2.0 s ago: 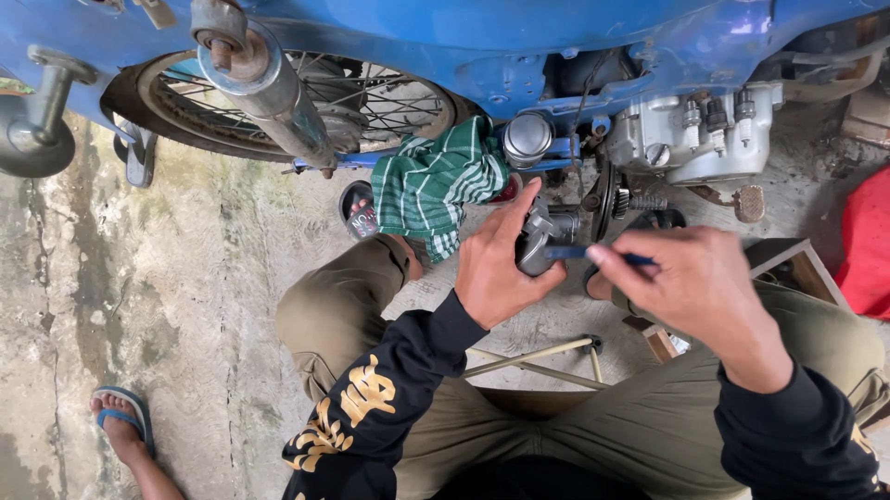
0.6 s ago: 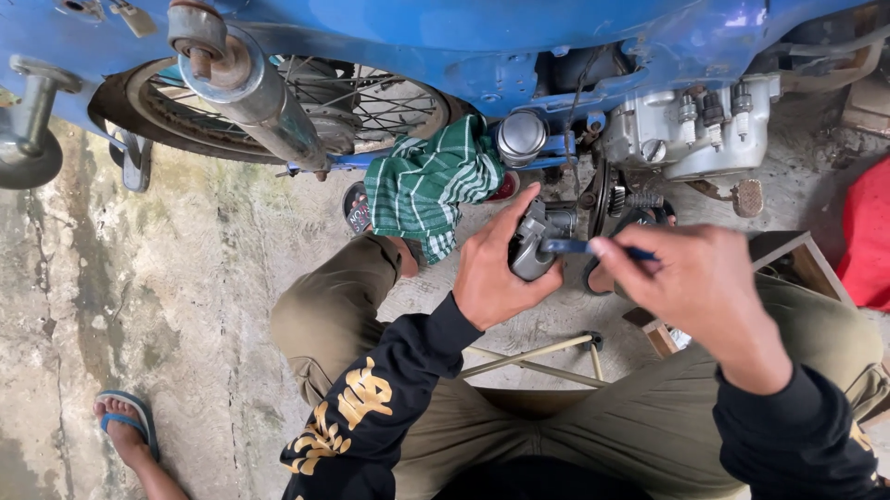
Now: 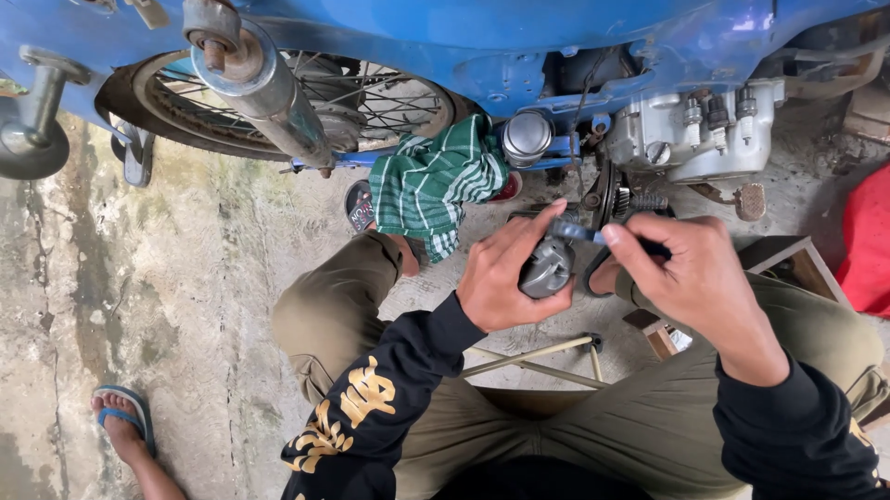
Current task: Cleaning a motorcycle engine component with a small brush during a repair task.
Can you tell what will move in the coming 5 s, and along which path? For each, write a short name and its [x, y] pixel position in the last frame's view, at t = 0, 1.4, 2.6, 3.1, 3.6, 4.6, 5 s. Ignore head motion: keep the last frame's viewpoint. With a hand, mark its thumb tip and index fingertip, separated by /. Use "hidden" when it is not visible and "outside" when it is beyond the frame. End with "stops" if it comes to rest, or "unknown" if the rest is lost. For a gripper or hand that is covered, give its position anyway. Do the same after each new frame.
small blue brush: [636, 243] [625, 262] [627, 262] [638, 264] [642, 253] [648, 246] [642, 273]
left hand: [570, 277]/[559, 208] [571, 293]/[584, 223] [567, 290]/[580, 218] [568, 284]/[567, 217] stops
right hand: [608, 234]/[630, 274] [593, 267]/[609, 281] [593, 267]/[609, 284] [601, 260]/[600, 286] [604, 250]/[613, 277] [611, 242]/[616, 273] [601, 269]/[600, 289]

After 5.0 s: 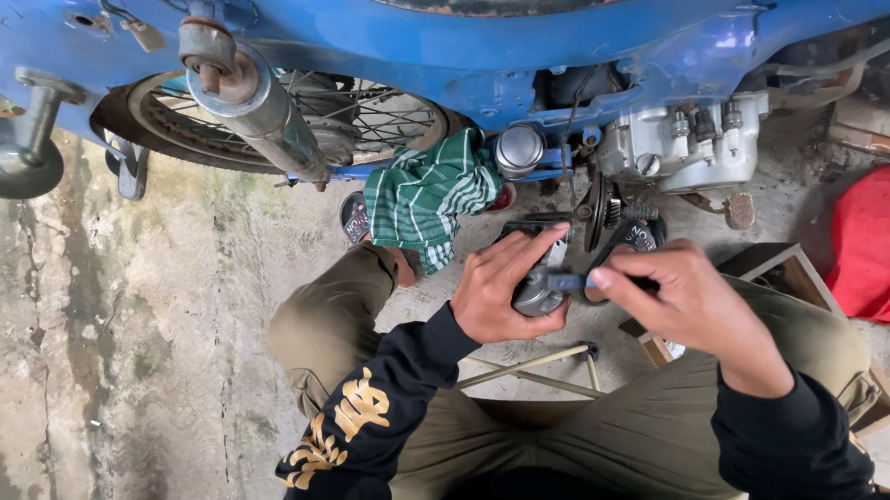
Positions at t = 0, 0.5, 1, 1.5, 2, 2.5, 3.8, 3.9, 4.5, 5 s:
gray rounded metal engine cover: [538, 286] [538, 279] [538, 284] [534, 274] [531, 274] [538, 276] [533, 247] [534, 246] [525, 230] [516, 221]
small blue brush: [634, 283] [630, 284] [632, 277] [642, 250] [637, 253] [630, 264] [629, 247] [623, 253] [600, 274] [613, 265]
left hand: [565, 291]/[562, 226] [563, 285]/[556, 221] [563, 285]/[559, 223] [563, 292]/[550, 219] [561, 291]/[557, 218] [565, 297]/[571, 228] [511, 198]/[542, 191] [510, 196]/[544, 189] [498, 183]/[531, 181] [490, 180]/[532, 173]
right hand: [593, 280]/[593, 299] [588, 283]/[601, 301] [594, 274]/[594, 297] [612, 241]/[632, 262] [605, 243]/[647, 274] [590, 264]/[617, 286] [591, 263]/[584, 230] [587, 264]/[582, 231] [555, 284]/[554, 263] [561, 276]/[563, 262]

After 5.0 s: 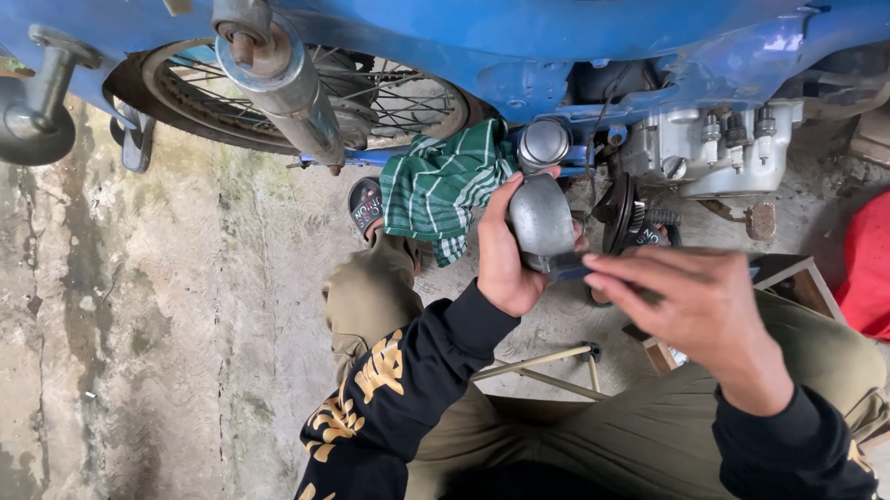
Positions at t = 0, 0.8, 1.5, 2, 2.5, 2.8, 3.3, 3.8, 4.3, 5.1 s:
gray rounded metal engine cover: [541, 219] [544, 223] [559, 232] [568, 247] [569, 251] [567, 250] [570, 252] [571, 250] [579, 240] [594, 265]
small blue brush: [644, 272] [663, 266] [647, 288] [672, 277] [690, 263] [687, 270] [673, 280] [651, 292] [696, 251] [680, 258]
left hand: [518, 176]/[561, 171] [521, 180]/[557, 173] [543, 189]/[575, 182] [560, 201]/[591, 194] [560, 206]/[591, 199] [557, 204]/[589, 196] [559, 210]/[589, 202] [567, 212]/[593, 202] [614, 258]/[611, 210] [623, 296]/[622, 227]
right hand: [587, 280]/[591, 266] [611, 275]/[614, 255] [590, 298]/[589, 282] [620, 280]/[621, 255] [637, 263]/[636, 240] [630, 272]/[629, 250] [618, 286]/[616, 264] [607, 299]/[597, 284] [649, 255]/[648, 227] [633, 261]/[630, 235]

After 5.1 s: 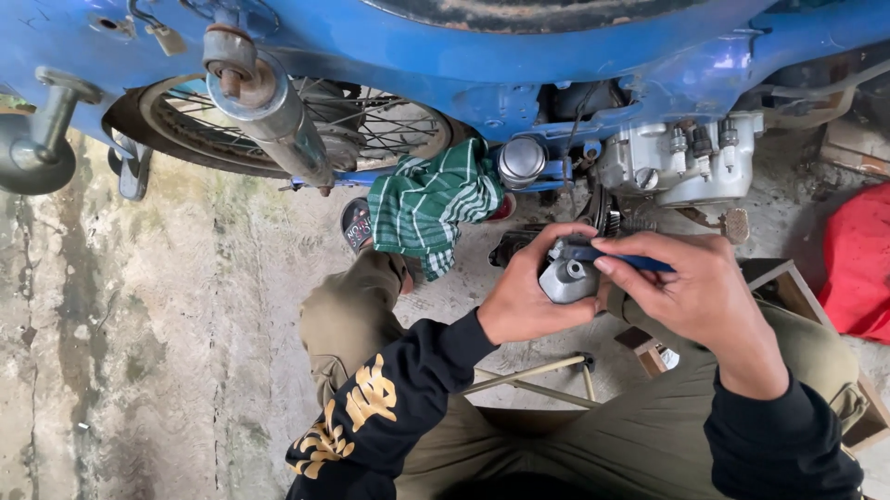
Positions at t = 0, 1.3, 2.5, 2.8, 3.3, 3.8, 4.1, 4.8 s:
small blue brush: [647, 262] [661, 272] [662, 251] [655, 265] [658, 258] [666, 262] [665, 257] [657, 265]
right hand: [604, 267]/[600, 243] [619, 282]/[606, 257] [627, 259]/[620, 237] [611, 273]/[608, 248] [619, 263]/[620, 240] [619, 269]/[616, 244] [623, 261]/[620, 237] [613, 272]/[609, 250]

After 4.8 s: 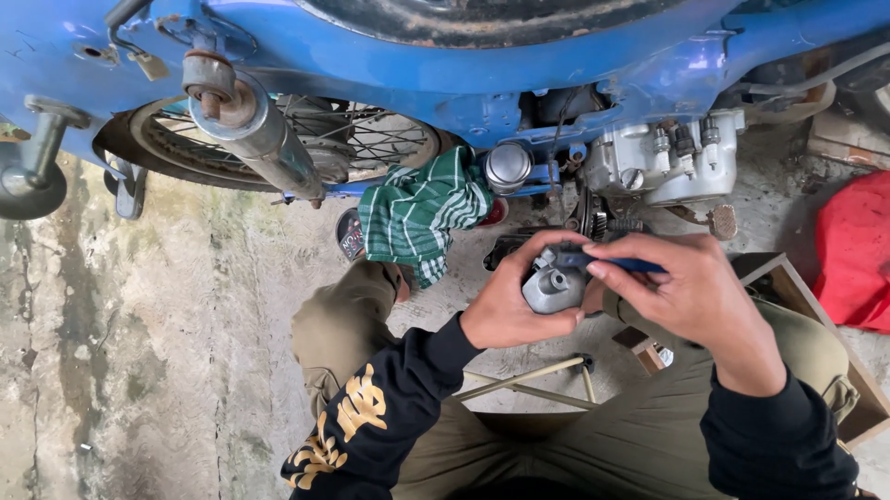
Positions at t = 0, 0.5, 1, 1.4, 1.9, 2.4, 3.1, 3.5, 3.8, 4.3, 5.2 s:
gray rounded metal engine cover: [555, 282] [554, 281] [555, 281] [554, 282] [557, 283] [557, 284] [552, 279] [551, 278] [544, 268] [531, 257] [537, 257]
left hand: [578, 310]/[586, 243] [577, 309]/[589, 245] [576, 311]/[587, 246] [578, 311]/[588, 246] [581, 312]/[590, 247] [579, 314]/[592, 251] [578, 310]/[584, 242] [576, 303]/[581, 241] [569, 289]/[554, 216] [559, 278]/[524, 212] [562, 281]/[533, 212]
right hand: [596, 273]/[591, 251] [588, 280]/[585, 262] [586, 276]/[582, 256] [599, 270]/[592, 249] [590, 275]/[586, 257] [582, 282]/[580, 266] [593, 271]/[590, 248] [589, 270]/[588, 249] [598, 270]/[593, 248] [579, 273]/[573, 255] [589, 270]/[583, 254]

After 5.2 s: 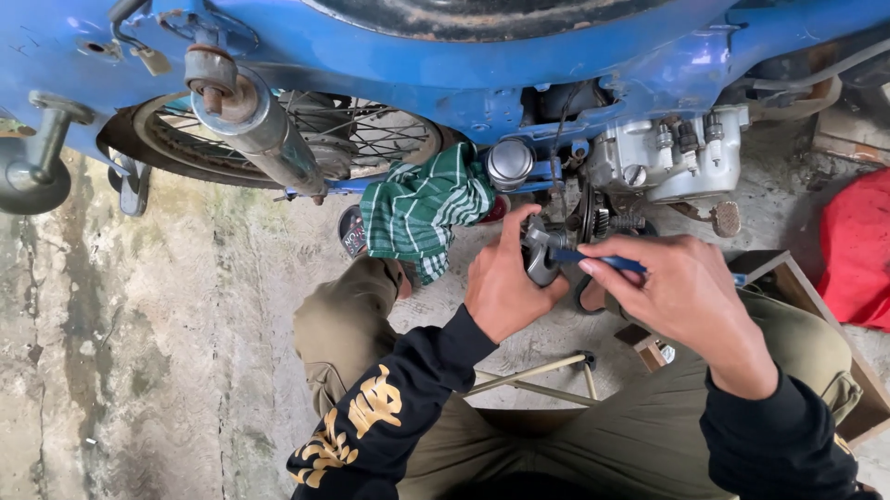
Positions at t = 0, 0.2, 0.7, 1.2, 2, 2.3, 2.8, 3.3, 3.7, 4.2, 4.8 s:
gray rounded metal engine cover: [540, 253] [538, 253] [537, 252] [537, 252] [553, 269] [551, 270] [553, 270] [559, 271] [558, 273] [558, 275] [560, 280]
small blue brush: [638, 267] [636, 268] [633, 269] [638, 267] [646, 250] [643, 249] [637, 258] [656, 252] [646, 256] [649, 242] [650, 247]
left hand: [564, 277]/[536, 208] [562, 277]/[535, 210] [562, 278]/[538, 211] [563, 276]/[538, 210] [577, 295]/[571, 220] [576, 293]/[566, 220] stops
right hand: [591, 266]/[586, 250] [590, 268]/[584, 252] [584, 265]/[581, 250] [590, 266]/[584, 248] [604, 253]/[600, 231] [600, 254]/[595, 230] [594, 269]/[588, 245] [611, 258]/[605, 237] [603, 269]/[597, 243] [611, 243]/[609, 223] [606, 261]/[601, 240]

